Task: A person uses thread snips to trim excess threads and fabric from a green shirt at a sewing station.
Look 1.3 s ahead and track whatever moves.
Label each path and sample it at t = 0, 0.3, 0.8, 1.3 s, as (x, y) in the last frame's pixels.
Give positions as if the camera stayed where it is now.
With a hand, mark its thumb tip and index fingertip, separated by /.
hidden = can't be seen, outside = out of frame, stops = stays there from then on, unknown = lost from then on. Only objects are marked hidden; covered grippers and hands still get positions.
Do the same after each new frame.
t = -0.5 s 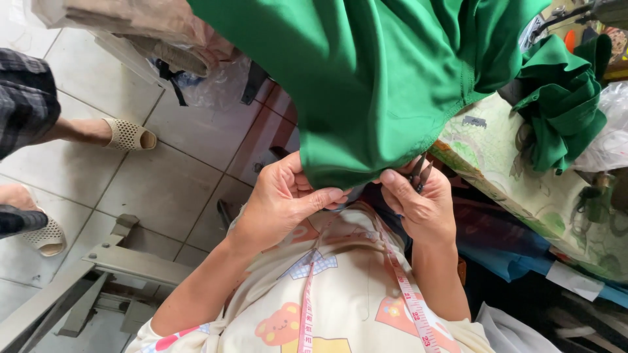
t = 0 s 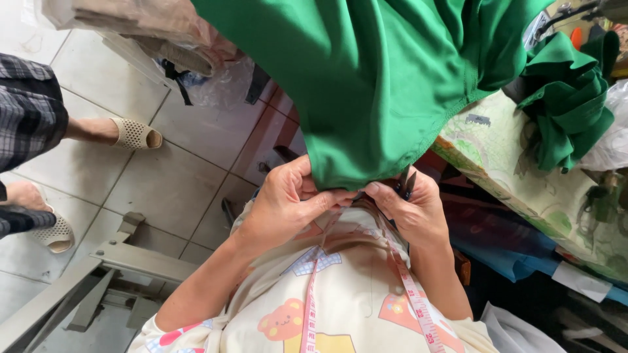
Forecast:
thread snips: (405, 186) (409, 193) (430, 197) (542, 161)
left hand: (349, 196)/(348, 180) (346, 191)/(350, 179) (345, 190)/(343, 173) (343, 198)/(319, 197)
right hand: (370, 186)/(372, 180) (368, 190)/(370, 185) (397, 197)/(399, 193) (523, 146)/(556, 135)

